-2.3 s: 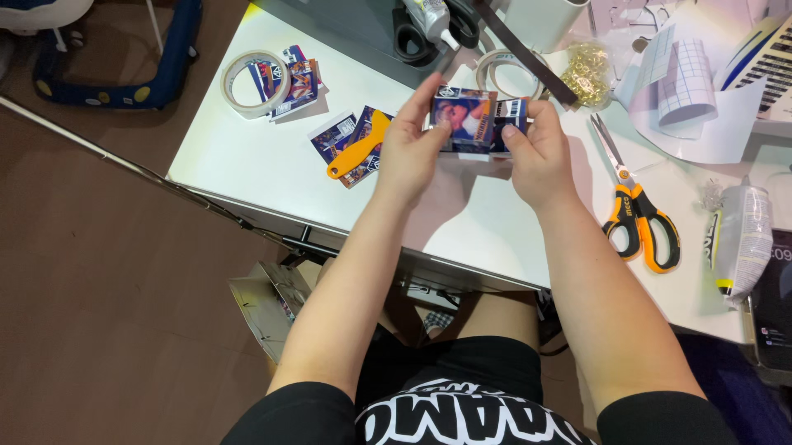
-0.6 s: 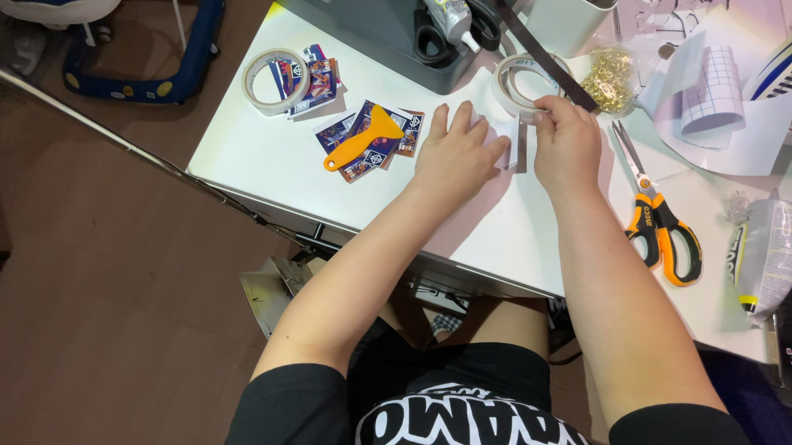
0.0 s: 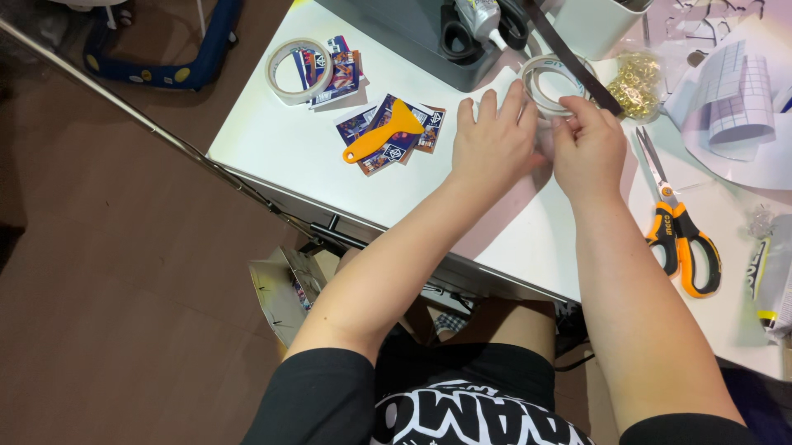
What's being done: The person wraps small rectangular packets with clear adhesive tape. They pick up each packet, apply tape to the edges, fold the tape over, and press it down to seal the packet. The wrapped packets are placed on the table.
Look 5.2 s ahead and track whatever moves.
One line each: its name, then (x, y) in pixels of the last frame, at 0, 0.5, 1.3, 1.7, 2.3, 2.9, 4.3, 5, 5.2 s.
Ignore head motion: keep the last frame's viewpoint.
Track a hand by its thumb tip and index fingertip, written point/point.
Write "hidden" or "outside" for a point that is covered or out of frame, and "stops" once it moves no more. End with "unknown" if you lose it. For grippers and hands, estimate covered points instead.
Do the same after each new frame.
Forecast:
purple printed paper packet: (535, 146) (506, 126) stops
purple printed paper packet: (391, 131) (391, 131) (415, 138) (410, 143) (396, 164) (513, 209) (470, 200) (460, 322) (469, 322)
orange plastic scraper: (385, 132) (400, 130) (414, 158) (415, 182) (478, 183) (478, 183) (425, 179) (446, 178) (446, 178)
purple printed wrapper card: (355, 126) (355, 126) (355, 126) (355, 126) (355, 126) (355, 126) (434, 159) (423, 162) (423, 162)
purple and brown wrapper card: (428, 127) (428, 127) (428, 127) (428, 127) (428, 127) (428, 127) (439, 197) stops
left hand: (537, 146)/(528, 103) (410, 164)/(394, 119) (409, 145)/(388, 104) (403, 132)/(395, 120) (380, 156)/(384, 158) (398, 154)/(421, 130) (420, 179)/(421, 151) (471, 356)/(473, 268) (482, 350)/(487, 280)
right hand: (557, 123)/(563, 104) (561, 124)/(572, 99) (406, 216)/(411, 173) (422, 220)/(435, 180) (478, 224)/(491, 200) (527, 217)/(540, 199) (446, 212)/(456, 200) (473, 275)/(485, 264) (477, 283)/(488, 280)

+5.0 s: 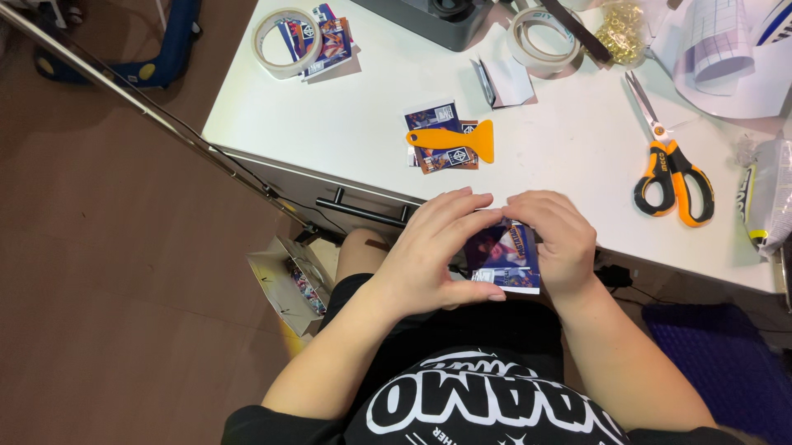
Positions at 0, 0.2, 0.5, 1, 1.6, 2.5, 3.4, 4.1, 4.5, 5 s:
purple printed paper packet: (504, 256) (511, 257) (495, 244) (501, 241) (504, 239) (499, 246) (526, 203) (521, 195) stops
left hand: (505, 298)/(499, 213) (513, 292)/(513, 224) (498, 263)/(492, 217) (498, 244)/(496, 219) (500, 240)/(501, 225) (494, 221)/(498, 222) (522, 181)/(528, 173) (521, 212)/(517, 192) stops
right hand: (496, 224)/(505, 213) (500, 231)/(509, 228) (492, 245)/(495, 238) (510, 243)/(517, 222) (510, 240)/(517, 228) (516, 233)/(518, 232) (542, 217)/(543, 211) (536, 206)/(541, 203) (532, 173)/(538, 171) (542, 237)/(549, 236)

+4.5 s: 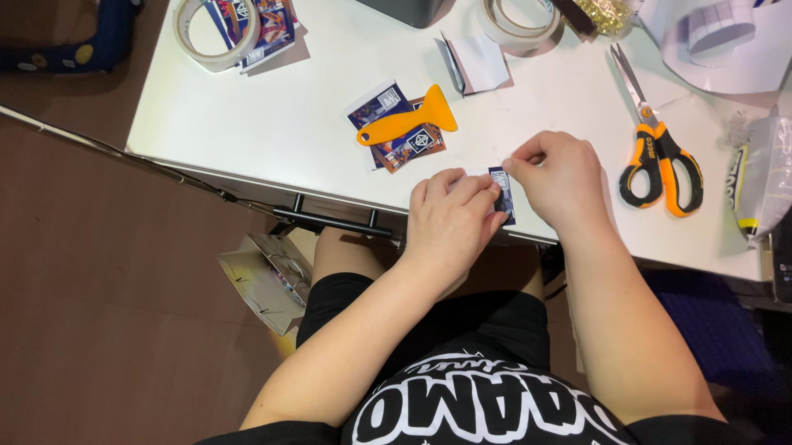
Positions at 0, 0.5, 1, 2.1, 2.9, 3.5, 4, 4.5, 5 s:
purple printed paper packet: (500, 195) (499, 195) (500, 194) (499, 193) (490, 216) (489, 241) (496, 252) stops
left hand: (499, 215)/(495, 191) (497, 212)/(494, 191) (497, 213)/(494, 190) (496, 208)/(495, 177) (471, 236)/(469, 221) (452, 222)/(470, 233) (483, 257)/(478, 238) (483, 257)/(482, 250) (472, 243)/(480, 234)
right hand: (509, 168)/(515, 166) (522, 239)/(529, 237) (518, 196)/(523, 195) (506, 209)/(505, 184) (513, 215)/(526, 169) (509, 246)/(512, 217) (518, 261)/(524, 226) (514, 252)/(522, 227) (513, 246)/(516, 227)

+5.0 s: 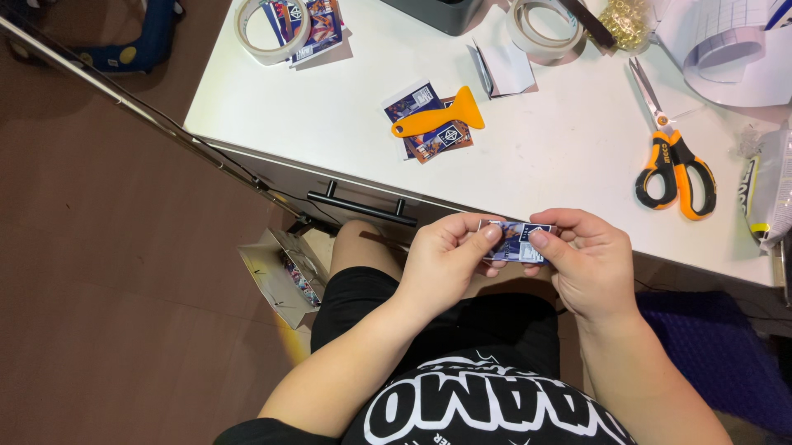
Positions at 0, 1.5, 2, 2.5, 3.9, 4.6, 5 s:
purple printed paper packet: (515, 241) (516, 248) (518, 249) (516, 246) (517, 190) stops
left hand: (495, 228)/(502, 222) (511, 241)/(510, 230) (512, 237)/(514, 227) (498, 225)/(506, 232) (519, 228)/(525, 198) (514, 213)/(517, 192) (512, 214)/(518, 189)
right hand: (533, 234)/(536, 218) (533, 237)/(536, 226) (528, 232)/(527, 227) (522, 226)/(520, 231) (539, 208)/(544, 206) (526, 190)/(522, 170) (524, 190)/(521, 166)

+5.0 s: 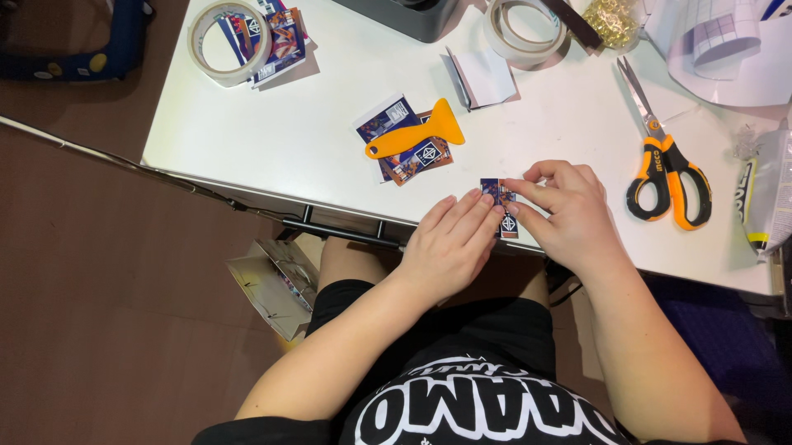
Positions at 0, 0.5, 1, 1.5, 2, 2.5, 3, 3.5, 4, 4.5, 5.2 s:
purple printed paper packet: (500, 206) (499, 206) (499, 206) (497, 207) (497, 205) (497, 206) (497, 240) (498, 271) (495, 271) (489, 264) (496, 277)
left hand: (497, 237)/(503, 210) (502, 229)/(502, 212) (501, 231)/(499, 216) (501, 230)/(500, 216) (511, 238)/(500, 216) (507, 235)/(498, 219) (485, 219)/(486, 205) (483, 233)/(484, 244) (483, 234)/(483, 246) (507, 263)/(497, 231) (499, 266)/(485, 231)
right hand: (510, 205)/(506, 181) (518, 204)/(518, 182) (516, 180)/(522, 177) (518, 216)/(535, 170) (532, 230)/(547, 173) (503, 170)/(520, 134) (510, 232)/(507, 233) (501, 232)/(496, 248) (499, 238)/(492, 249) (494, 263)/(490, 264) (493, 277)/(489, 276)

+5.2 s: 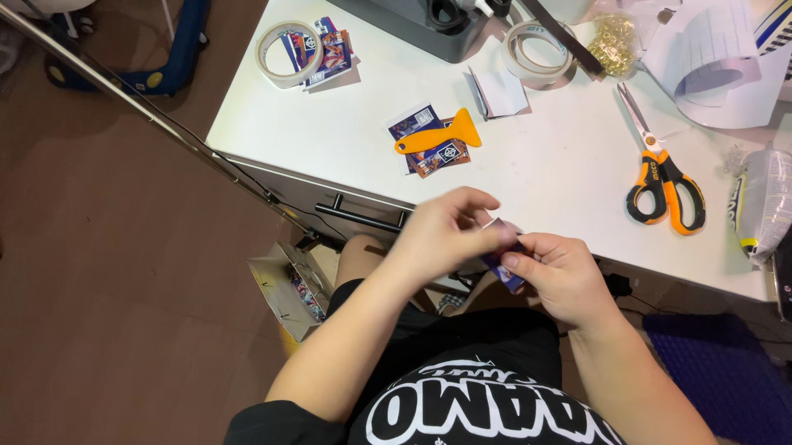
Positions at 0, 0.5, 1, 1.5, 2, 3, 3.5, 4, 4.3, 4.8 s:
purple printed paper packet: (505, 256) (491, 264) (485, 270) (486, 261) (490, 262) (487, 253) (491, 259) (489, 263) (438, 206) (482, 223)
left hand: (509, 238)/(497, 213) (462, 174)/(482, 219) (449, 180)/(463, 176) (490, 206)/(489, 222) (492, 234)/(492, 232) (468, 216)/(470, 229) (475, 223)/(475, 239) (482, 222)/(481, 233) (417, 166)/(425, 181) (463, 192)/(459, 195)
right hand: (502, 260)/(499, 259) (493, 265)/(491, 268) (489, 275)/(486, 276) (485, 261)/(484, 265) (487, 258)/(483, 260) (518, 218)/(501, 234) (502, 214)/(489, 235) (491, 237)/(485, 242) (496, 258)/(494, 267) (484, 227)/(492, 206)

